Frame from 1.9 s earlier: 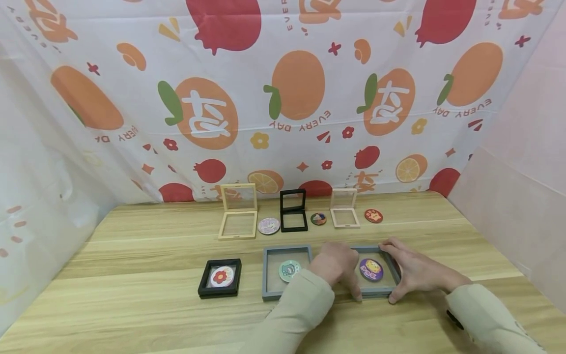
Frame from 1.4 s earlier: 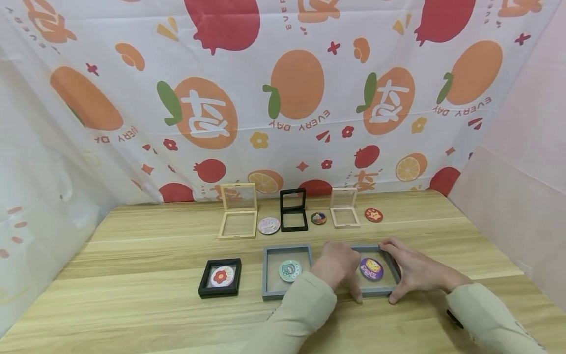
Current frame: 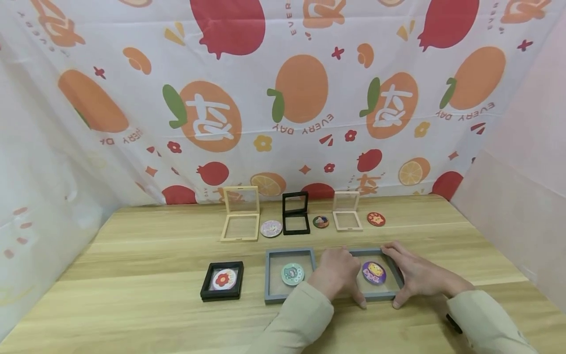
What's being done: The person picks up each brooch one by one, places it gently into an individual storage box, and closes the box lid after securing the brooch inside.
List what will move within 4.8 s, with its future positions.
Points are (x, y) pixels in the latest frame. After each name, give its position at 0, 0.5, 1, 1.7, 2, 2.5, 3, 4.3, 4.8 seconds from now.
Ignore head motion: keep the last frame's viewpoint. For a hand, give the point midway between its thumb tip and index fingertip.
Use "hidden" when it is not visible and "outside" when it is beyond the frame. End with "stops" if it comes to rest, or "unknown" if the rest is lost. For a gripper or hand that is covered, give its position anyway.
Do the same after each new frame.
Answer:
left hand: (343, 293) (346, 288) (318, 263) (254, 251) (242, 247) (223, 243) (212, 242) stops
right hand: (370, 277) (371, 277) (357, 243) (318, 231) (309, 231) (294, 231) (283, 229) (262, 233) (255, 233)

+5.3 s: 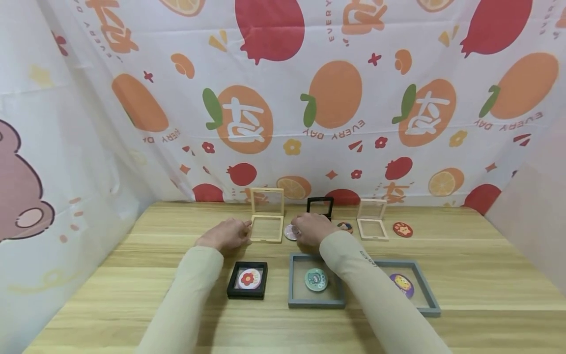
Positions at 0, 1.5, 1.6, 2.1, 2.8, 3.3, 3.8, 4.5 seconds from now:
pale lilac round brooch: (292, 232) (292, 236) (291, 234) (291, 233) (284, 233) (279, 232) (274, 230) (270, 231)
right hand: (280, 235) (277, 237) (278, 235) (277, 236) (271, 236) (268, 238) (268, 232) (264, 236)

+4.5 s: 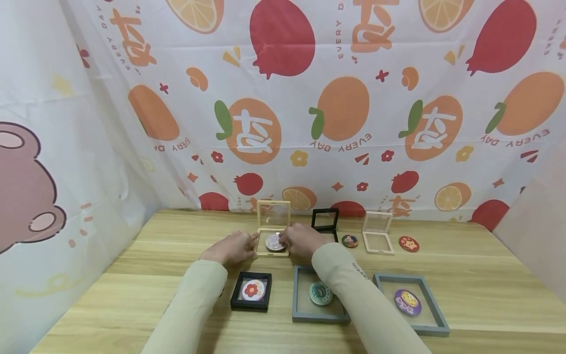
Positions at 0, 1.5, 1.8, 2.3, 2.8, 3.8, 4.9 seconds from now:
left hand: (239, 260) (237, 236) (237, 226) (241, 217) (242, 212) (243, 201) (251, 219)
right hand: (269, 246) (272, 238) (271, 233) (270, 225) (269, 218) (271, 210) (267, 223)

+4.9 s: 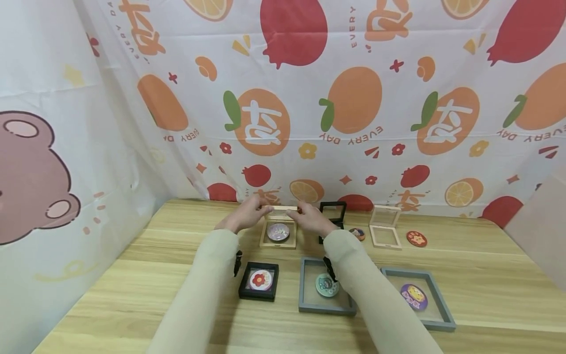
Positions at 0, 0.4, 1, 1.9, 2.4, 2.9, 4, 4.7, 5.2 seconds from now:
left hand: (258, 210) (257, 215) (261, 218) (261, 226) (260, 231) (261, 235) (260, 235) (256, 244) (257, 245)
right hand: (275, 215) (275, 220) (273, 219) (273, 223) (273, 226) (272, 234) (273, 238) (272, 236) (275, 241)

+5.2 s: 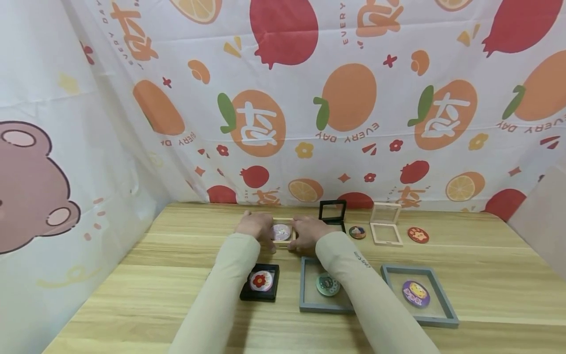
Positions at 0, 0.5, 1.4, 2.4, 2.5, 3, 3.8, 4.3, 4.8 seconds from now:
left hand: (257, 246) (256, 244) (256, 243) (256, 243) (255, 243) (256, 243) (275, 224) (288, 224) (294, 224)
right hand: (275, 241) (277, 244) (278, 245) (277, 245) (277, 245) (278, 245) (278, 229) (303, 229) (316, 227)

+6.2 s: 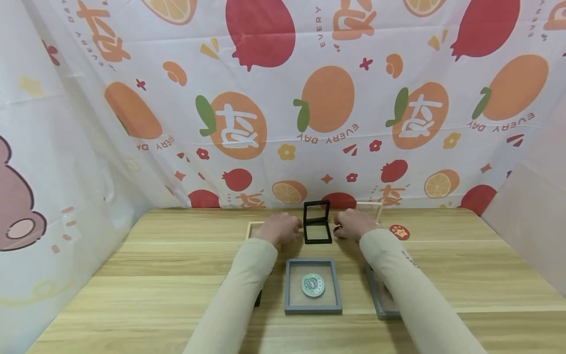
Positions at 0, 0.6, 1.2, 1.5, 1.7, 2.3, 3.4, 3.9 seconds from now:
left hand: (287, 235) (287, 244) stops

